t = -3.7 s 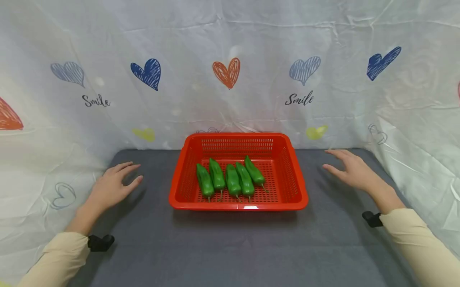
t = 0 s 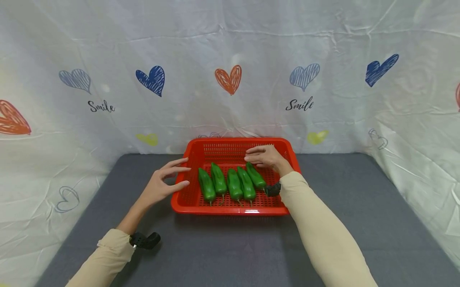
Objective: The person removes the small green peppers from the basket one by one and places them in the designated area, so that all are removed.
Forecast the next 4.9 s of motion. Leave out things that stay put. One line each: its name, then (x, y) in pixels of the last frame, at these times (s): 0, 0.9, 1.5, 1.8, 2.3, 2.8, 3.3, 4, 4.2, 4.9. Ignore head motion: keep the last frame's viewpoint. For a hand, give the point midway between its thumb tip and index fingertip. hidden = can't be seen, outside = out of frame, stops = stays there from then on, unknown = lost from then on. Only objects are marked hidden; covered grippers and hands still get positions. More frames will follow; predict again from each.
small green pepper: (256, 177) (256, 177) (257, 177) (257, 177) (256, 177) (259, 177) (258, 177) (254, 171) (253, 169) (253, 159)
right hand: (244, 156) (246, 157) (244, 161) (242, 163) (239, 165) (240, 165) (240, 165) (239, 156) (239, 153) (242, 140)

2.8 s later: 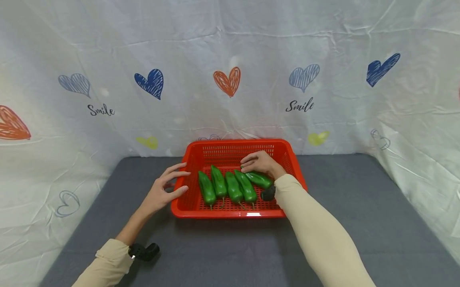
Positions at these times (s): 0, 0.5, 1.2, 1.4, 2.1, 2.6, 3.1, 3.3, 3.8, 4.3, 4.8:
small green pepper: (259, 179) (258, 179) (254, 173) (253, 171) (253, 161) (253, 159) (257, 156) (260, 156) (272, 152) (288, 148) (303, 148)
right hand: (240, 167) (240, 167) (239, 158) (239, 155) (242, 142) (243, 138) (246, 135) (249, 133) (263, 128) (281, 124) (297, 124)

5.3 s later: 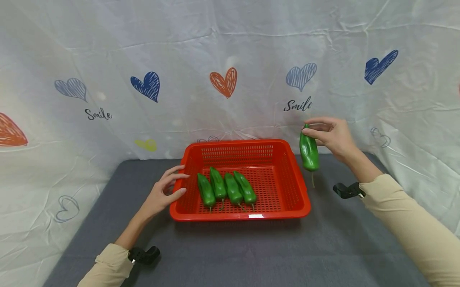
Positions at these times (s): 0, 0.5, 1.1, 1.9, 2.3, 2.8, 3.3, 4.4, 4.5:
small green pepper: (309, 151) (311, 160) (310, 170) (310, 175) stops
right hand: (302, 127) (304, 140) (303, 152) (303, 157) (303, 158) (308, 158) (311, 152) (284, 132) (280, 130)

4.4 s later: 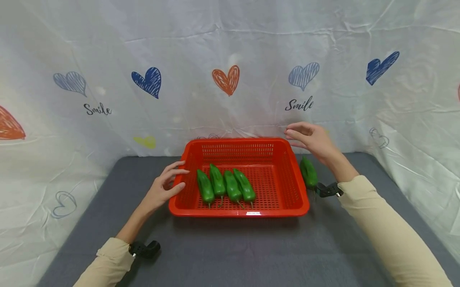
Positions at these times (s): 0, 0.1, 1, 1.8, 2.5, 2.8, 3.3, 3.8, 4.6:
right hand: (286, 131) (281, 129) (247, 134) (235, 147) (234, 158) (234, 161) (235, 165) (234, 169) (232, 173)

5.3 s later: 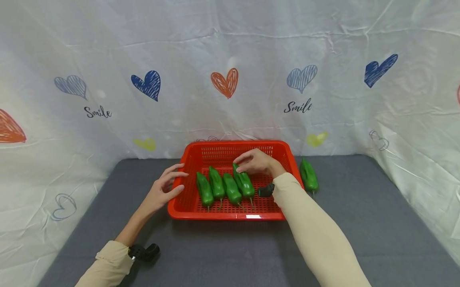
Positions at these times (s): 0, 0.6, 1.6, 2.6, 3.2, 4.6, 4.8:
small green pepper: (244, 183) (244, 171) (253, 159) (279, 160) (300, 162) (324, 173) (324, 175)
right hand: (233, 168) (234, 155) (246, 139) (274, 140) (295, 142) (320, 157) (320, 160)

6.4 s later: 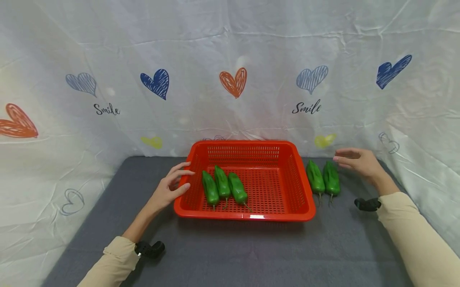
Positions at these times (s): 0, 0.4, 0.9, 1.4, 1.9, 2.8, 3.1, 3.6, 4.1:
right hand: (335, 155) (331, 147) (311, 139) (290, 132) (270, 129) (240, 134) (236, 138) (230, 144) (225, 150)

